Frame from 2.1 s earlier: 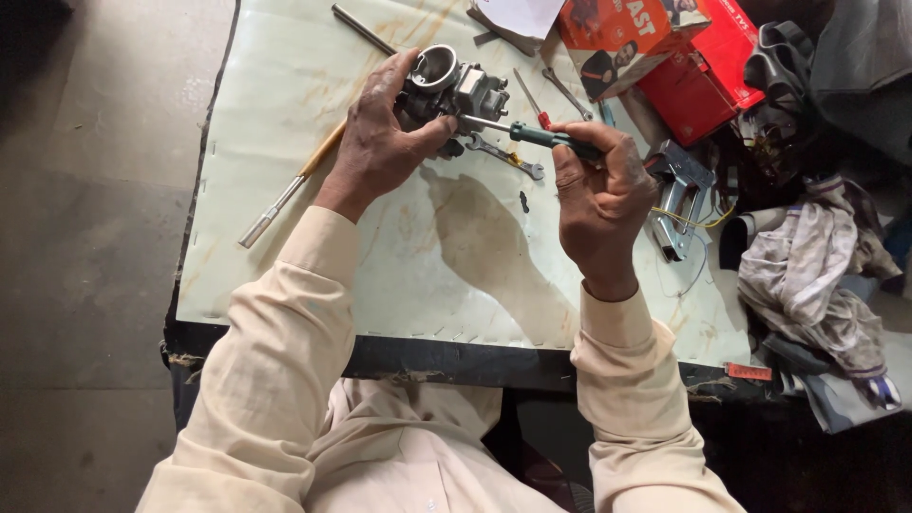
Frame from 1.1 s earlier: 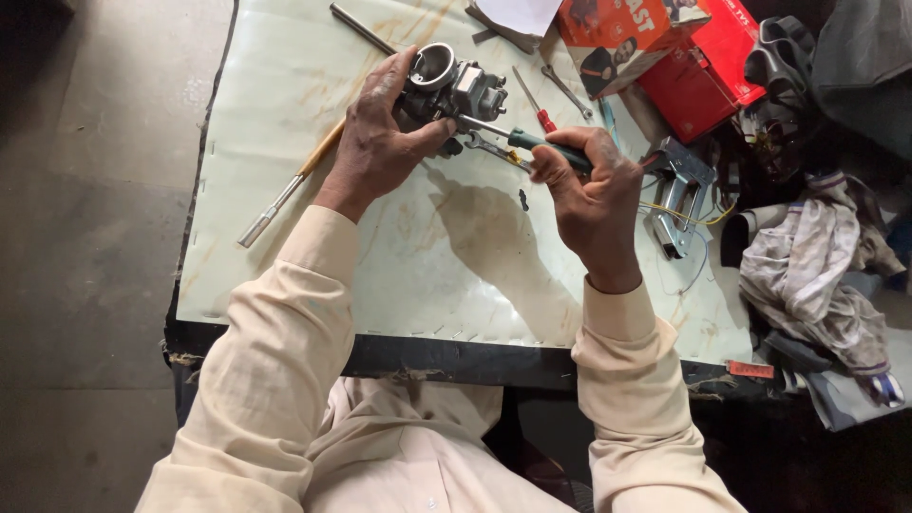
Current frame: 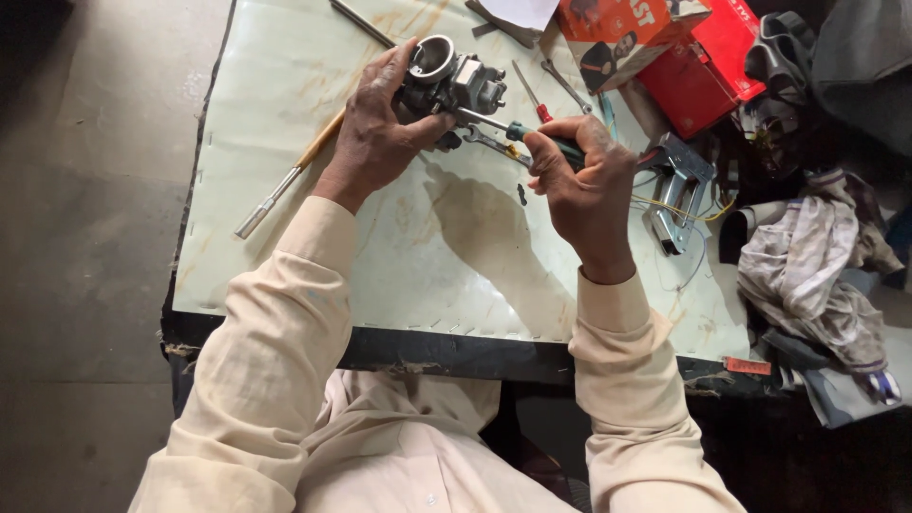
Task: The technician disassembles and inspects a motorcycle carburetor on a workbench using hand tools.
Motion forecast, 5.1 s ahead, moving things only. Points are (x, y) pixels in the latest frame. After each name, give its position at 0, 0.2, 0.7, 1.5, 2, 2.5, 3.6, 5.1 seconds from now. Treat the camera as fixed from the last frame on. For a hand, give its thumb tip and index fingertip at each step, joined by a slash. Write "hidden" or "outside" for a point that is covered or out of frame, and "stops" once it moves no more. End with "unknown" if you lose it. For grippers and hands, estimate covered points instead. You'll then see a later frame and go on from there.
metal motorcycle carburetor: (447, 84) (445, 85) (450, 89) (456, 117) (457, 118) (462, 118) (475, 133) (488, 143)
green-handled screwdriver: (524, 134) (533, 128) (572, 119) (561, 135) (557, 132) (558, 139) (540, 170) (605, 139)
T-handle socket wrench with yellow grip: (325, 135) (325, 135) (317, 132) (293, 117) stops
left hand: (449, 123)/(410, 39) (458, 120)/(408, 27) (431, 70)/(422, 46) (428, 78)/(434, 75) (434, 83)/(436, 70) (440, 84)/(438, 69) (448, 94)/(422, 123) (517, 188)/(489, 119)
right hand: (531, 137)/(540, 138) (539, 131)/(547, 128) (588, 123)/(602, 123) (572, 142)/(626, 103) (567, 141)/(629, 85) (568, 144)/(619, 97) (521, 132)/(517, 119) (654, 128)/(675, 95)

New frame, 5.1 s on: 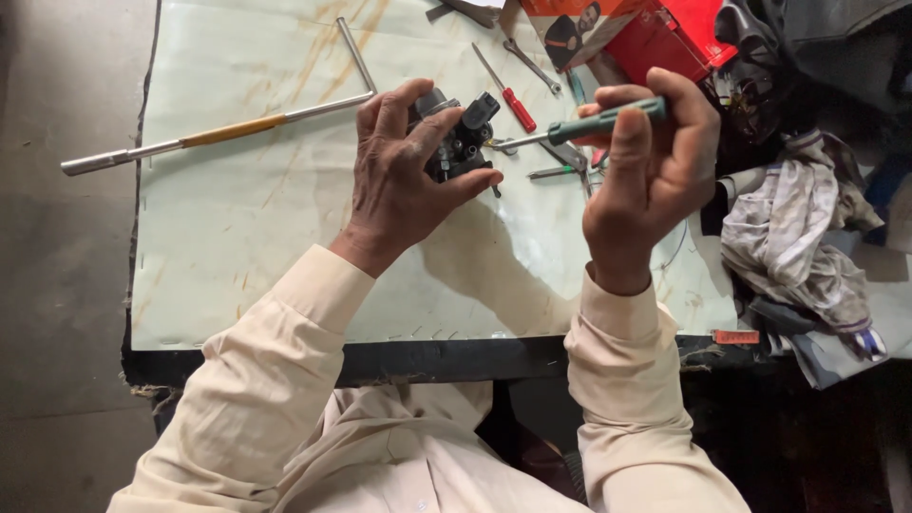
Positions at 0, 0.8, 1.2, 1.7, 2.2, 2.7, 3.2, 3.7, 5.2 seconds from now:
metal motorcycle carburetor: (456, 135) (456, 135) (456, 133) (455, 131) (453, 132) (451, 147) (443, 147) (446, 161) (455, 170)
green-handled screwdriver: (577, 128) (549, 130) (520, 122) (528, 108) (532, 109) (586, 125) (561, 136) (538, 146) (530, 164)
left hand: (490, 182)/(455, 110) (485, 166)/(463, 115) (479, 163)/(463, 117) (479, 165)/(466, 120) (480, 166)/(467, 125) (429, 110)/(393, 63) (406, 102)/(398, 84) (420, 124)/(408, 95) (430, 126)/(427, 113)
right hand: (628, 115)/(649, 78) (589, 132)/(621, 75) (514, 124)/(540, 65) (505, 115)/(541, 57) (492, 104)/(542, 55) (604, 118)/(670, 83) (574, 128)/(638, 83) (555, 142)/(611, 97) (509, 161)/(566, 119)

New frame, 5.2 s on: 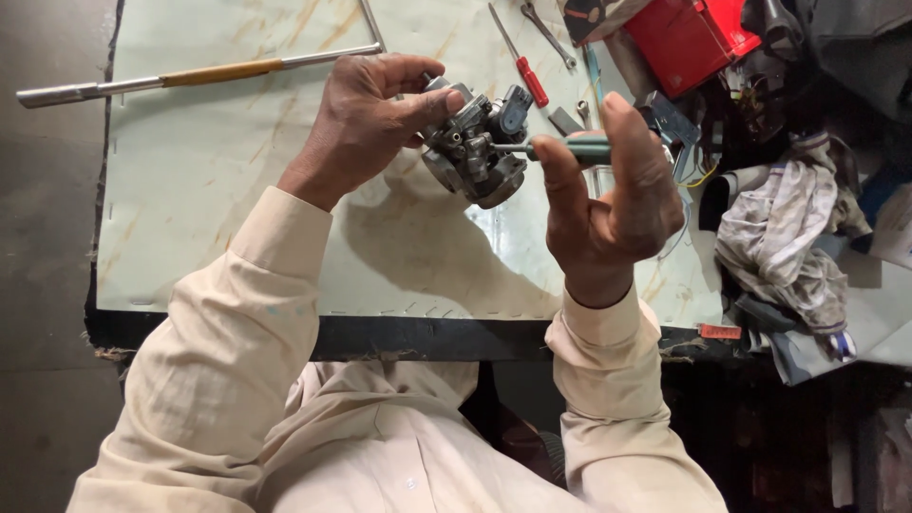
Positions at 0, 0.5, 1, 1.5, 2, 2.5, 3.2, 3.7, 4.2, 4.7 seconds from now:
metal motorcycle carburetor: (475, 145) (470, 143) (469, 144) (470, 149) (468, 150) (463, 146) (455, 117) (453, 111) (456, 118) (456, 118)
green-handled screwdriver: (570, 148) (547, 155) (534, 160) (522, 166) (515, 160) (645, 126) (628, 125) (578, 142) (562, 145) (558, 153)
left hand: (455, 95)/(451, 80) (451, 92)/(448, 76) (451, 96)/(449, 86) (454, 103)/(446, 88) (452, 105)/(443, 88) (456, 94)/(436, 85) (454, 75)/(447, 74) (439, 61)/(441, 73) (455, 75)/(448, 74) (455, 76)/(445, 72)
right hand: (546, 142)/(618, 102) (532, 154)/(575, 113) (556, 173)/(610, 125) (531, 169)/(579, 124) (524, 169)/(558, 120) (684, 135)/(760, 109) (657, 144)/(715, 122) (599, 168)/(662, 138) (584, 169)/(646, 137) (552, 169)/(639, 131)

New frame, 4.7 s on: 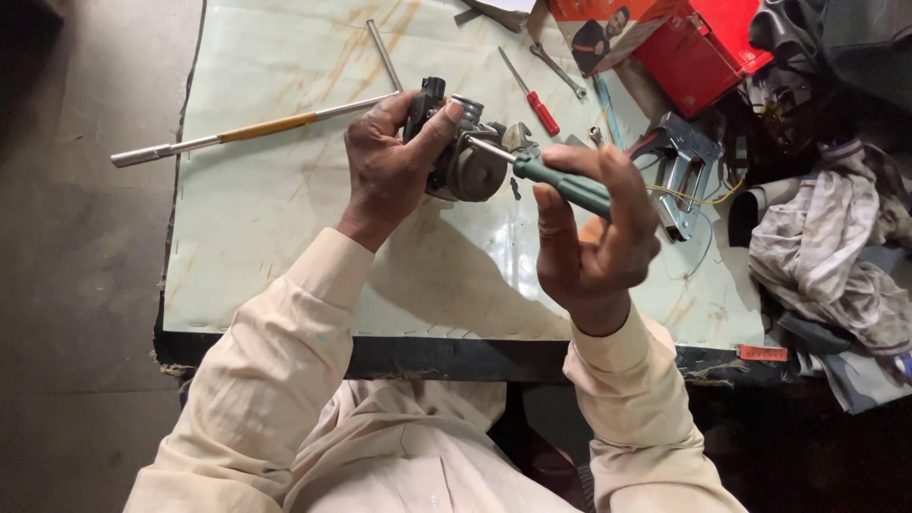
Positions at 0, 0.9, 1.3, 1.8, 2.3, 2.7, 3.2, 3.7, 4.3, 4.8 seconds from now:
metal motorcycle carburetor: (462, 148) (428, 117) (432, 117) (427, 122) (419, 117) (423, 115) (551, 80) (658, 134) (617, 123) (617, 123)
green-handled screwdriver: (544, 174) (540, 176) (543, 178) (538, 181) (557, 222) (489, 260) (490, 262) (509, 264) (498, 268) (553, 207)
T-handle socket wrench with yellow grip: (266, 128) (266, 128) (266, 128) (266, 128) (266, 128) (266, 128) (266, 128) (266, 128) (266, 128) (350, 134)
left hand: (456, 111)/(449, 107) (386, 71)/(399, 100) (392, 72)/(405, 97) (396, 77)/(404, 93) (388, 75)/(402, 90) (388, 63)/(400, 78) (565, 24)/(541, 35) (694, 91)/(642, 104) (399, 80)/(372, 79) (369, 133)/(361, 127)
right hand: (542, 189)/(617, 147) (544, 190)/(609, 148) (544, 188)/(610, 145) (526, 184)/(578, 150) (531, 211)/(580, 187) (437, 278)/(422, 250) (442, 277)/(422, 254) (450, 287)/(434, 254) (456, 267)/(425, 239) (527, 178)/(533, 173)

